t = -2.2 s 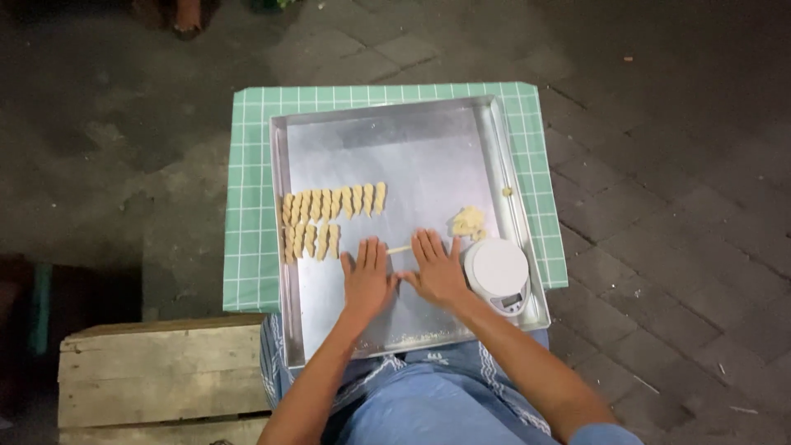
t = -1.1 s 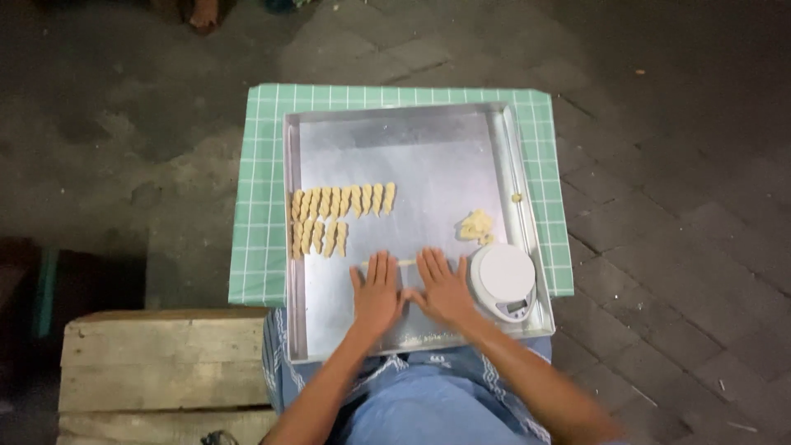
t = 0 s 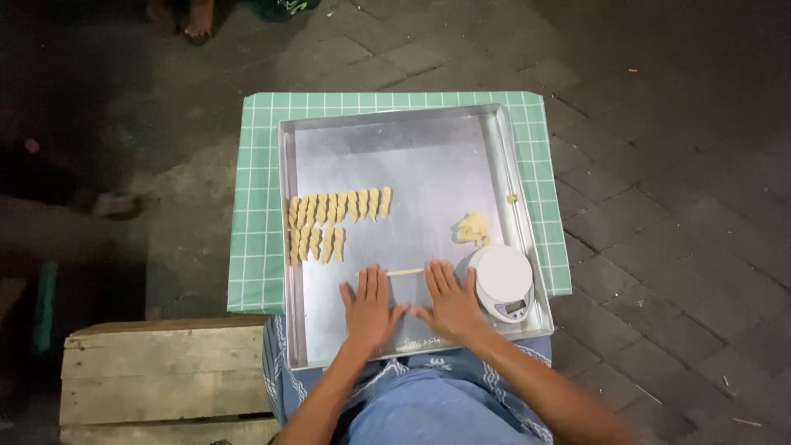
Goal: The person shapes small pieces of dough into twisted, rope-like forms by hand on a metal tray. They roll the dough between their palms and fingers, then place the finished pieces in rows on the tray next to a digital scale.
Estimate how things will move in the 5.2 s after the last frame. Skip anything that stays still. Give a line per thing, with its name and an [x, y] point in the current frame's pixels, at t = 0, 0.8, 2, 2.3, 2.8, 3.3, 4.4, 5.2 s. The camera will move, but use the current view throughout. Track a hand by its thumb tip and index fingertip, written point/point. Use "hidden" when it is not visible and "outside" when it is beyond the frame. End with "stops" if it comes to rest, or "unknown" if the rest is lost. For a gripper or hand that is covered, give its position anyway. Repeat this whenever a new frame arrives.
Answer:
thin dough rope: [405, 272] [400, 264] [403, 267] [401, 261] [401, 277] [400, 279] [398, 260] [379, 265]
left hand: [406, 305]/[382, 272] [398, 294]/[387, 258] [402, 301]/[377, 267] [404, 288]/[373, 253] [403, 308]/[381, 274] [399, 313]/[375, 278] [393, 289]/[373, 258] [354, 296]/[343, 266]
right hand: [410, 310]/[428, 270] [394, 294]/[409, 255] [411, 296]/[427, 258] [409, 288]/[427, 249] [405, 307]/[420, 268] [411, 311]/[424, 271] [411, 290]/[422, 253] [355, 321]/[363, 271]

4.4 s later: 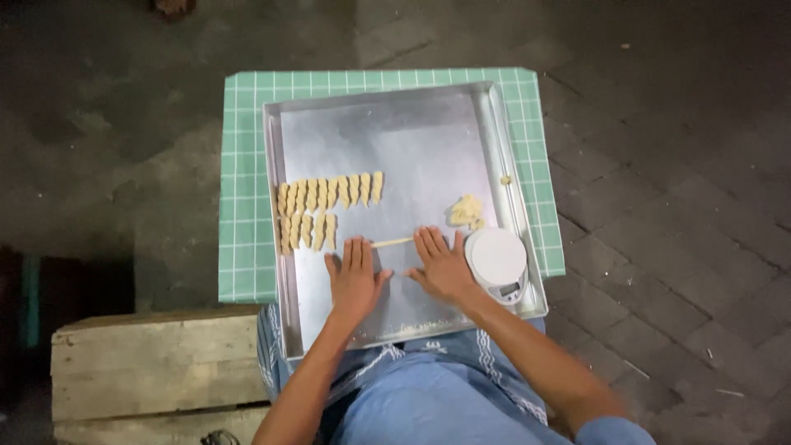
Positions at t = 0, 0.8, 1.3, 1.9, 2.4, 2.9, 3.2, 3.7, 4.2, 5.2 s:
thin dough rope: [392, 242] [374, 248] [394, 245] [396, 253] [395, 250] [395, 250] [394, 253] [395, 257] [408, 259] [406, 231]
left hand: [388, 271]/[367, 241] [348, 279]/[337, 250] [392, 273]/[377, 245] [394, 287]/[376, 256] [393, 282]/[375, 250] [397, 286]/[378, 252] [391, 283]/[377, 256] [363, 269]/[364, 258] [391, 262]/[388, 260] [411, 228]/[412, 214]
right hand: [406, 272]/[416, 235] [350, 305]/[357, 255] [394, 276]/[411, 239] [411, 288]/[418, 253] [407, 278]/[415, 242] [405, 281]/[414, 248] [407, 283]/[415, 251] [423, 262]/[421, 255] [425, 260]/[425, 260] [408, 239]/[406, 239]

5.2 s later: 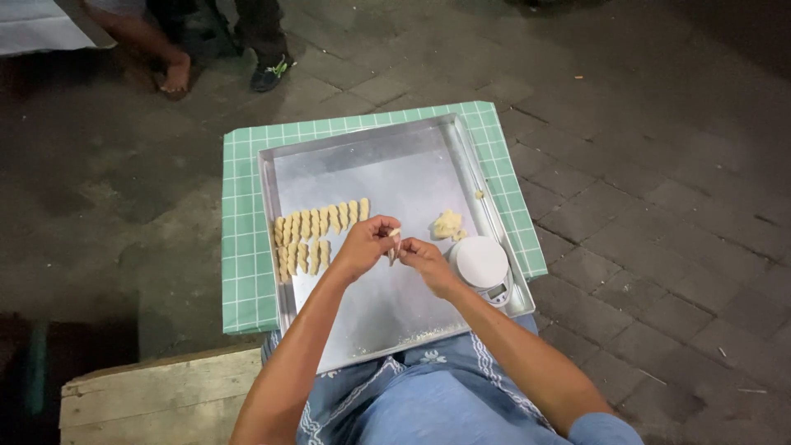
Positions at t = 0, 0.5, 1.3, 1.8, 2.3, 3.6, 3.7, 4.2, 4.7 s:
thin dough rope: [394, 244] [383, 237] [384, 217] [380, 215] [381, 227] [370, 245] stops
left hand: [397, 239]/[398, 227] [381, 226]/[386, 215] [388, 214]/[389, 202] [382, 212]/[381, 200] [377, 221]/[376, 212] [375, 252]/[379, 246] [376, 251]/[379, 244] [371, 250]/[368, 237] [369, 251]/[373, 241]
right hand: [396, 251]/[395, 251] [382, 245]/[382, 243] [377, 241]/[393, 199] [375, 231]/[387, 206] [383, 233]/[375, 225] [376, 244]/[367, 250] [377, 244]/[371, 241] [365, 256]/[370, 245] [374, 251]/[374, 248]

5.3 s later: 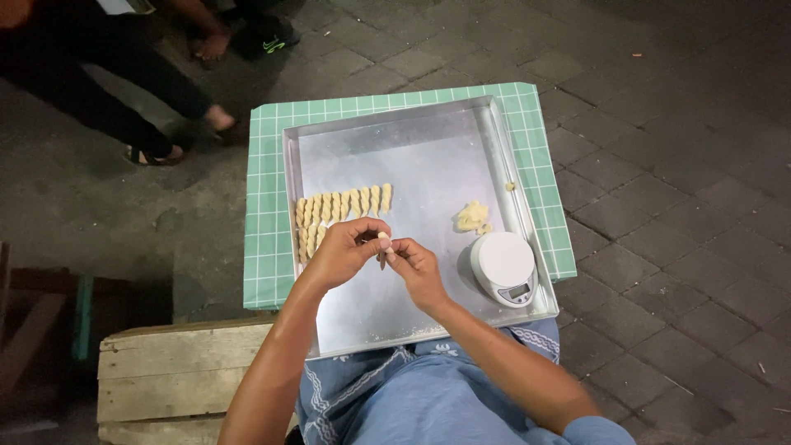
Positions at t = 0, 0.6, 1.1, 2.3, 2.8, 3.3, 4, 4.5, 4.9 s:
left hand: [388, 244]/[391, 236] [389, 236]/[386, 229] [385, 233]/[379, 230] [387, 236]/[379, 232] [387, 233]/[381, 232] [385, 232]/[377, 232] [388, 229]/[379, 235] [383, 233]/[374, 232] [379, 232]/[370, 232]
right hand: [384, 252]/[383, 252] [384, 257]/[383, 240] [376, 262]/[392, 249] [382, 259]/[387, 249] [393, 250]/[396, 243] [392, 248]/[392, 246] [383, 259]/[395, 243] [398, 256]/[396, 252] [393, 254]/[392, 249]

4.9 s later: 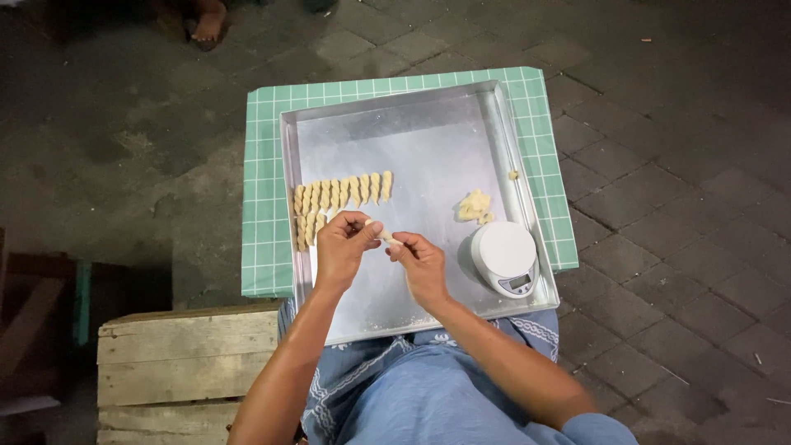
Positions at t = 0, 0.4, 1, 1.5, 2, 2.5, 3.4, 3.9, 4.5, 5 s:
thin dough rope: [384, 236] [387, 239] [383, 255] [380, 253] [376, 243] [377, 241] [358, 233] stops
left hand: [379, 222]/[370, 223] [380, 221]/[373, 221] [386, 237]/[380, 229] [389, 263]/[385, 259] [383, 265]/[371, 256] [381, 260]/[372, 250] [366, 249]/[361, 254] [363, 248]/[359, 254] [361, 249]/[358, 255] [371, 258]/[369, 265]
right hand: [393, 245]/[392, 240] [405, 237]/[395, 259] [408, 245]/[399, 237] [383, 243]/[382, 244] [385, 238]/[377, 229] [385, 241]/[388, 239] [363, 219]/[369, 222] [361, 219]/[364, 219] [362, 216]/[363, 214] [396, 284]/[393, 278]

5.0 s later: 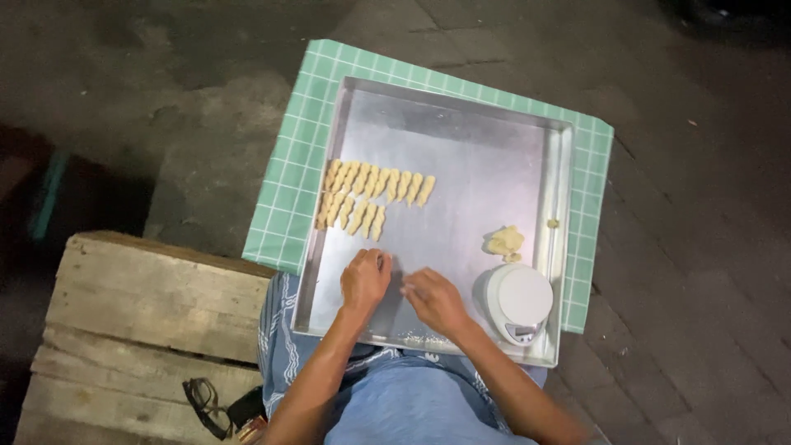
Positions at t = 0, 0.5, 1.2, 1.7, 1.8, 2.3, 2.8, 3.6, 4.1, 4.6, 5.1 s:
lump of dough: [504, 241] [507, 237] [459, 277] [438, 310] [440, 312] [433, 320] [429, 329] [428, 345] [404, 271] [504, 290] [486, 304]
small dough piece: hidden hidden hidden hidden hidden hidden hidden hidden [499, 334] [525, 307] hidden
left hand: [385, 255]/[380, 260] [425, 280]/[417, 281] [467, 311]/[453, 257] [439, 318]/[444, 306] [450, 324]/[446, 315] [433, 315]/[434, 317] [431, 326]/[429, 328] [437, 332]/[437, 336] [400, 258]/[407, 260] [499, 294]/[508, 281] [494, 316]/[488, 303]
right hand: [405, 291]/[403, 284] [480, 249]/[494, 240] [466, 270]/[462, 268] [441, 312]/[437, 299] [448, 312]/[443, 305] [437, 330]/[426, 307] [439, 330]/[435, 308] [446, 335]/[444, 335] [509, 332]/[499, 325] [527, 308]/[527, 299] [488, 309]/[489, 298]

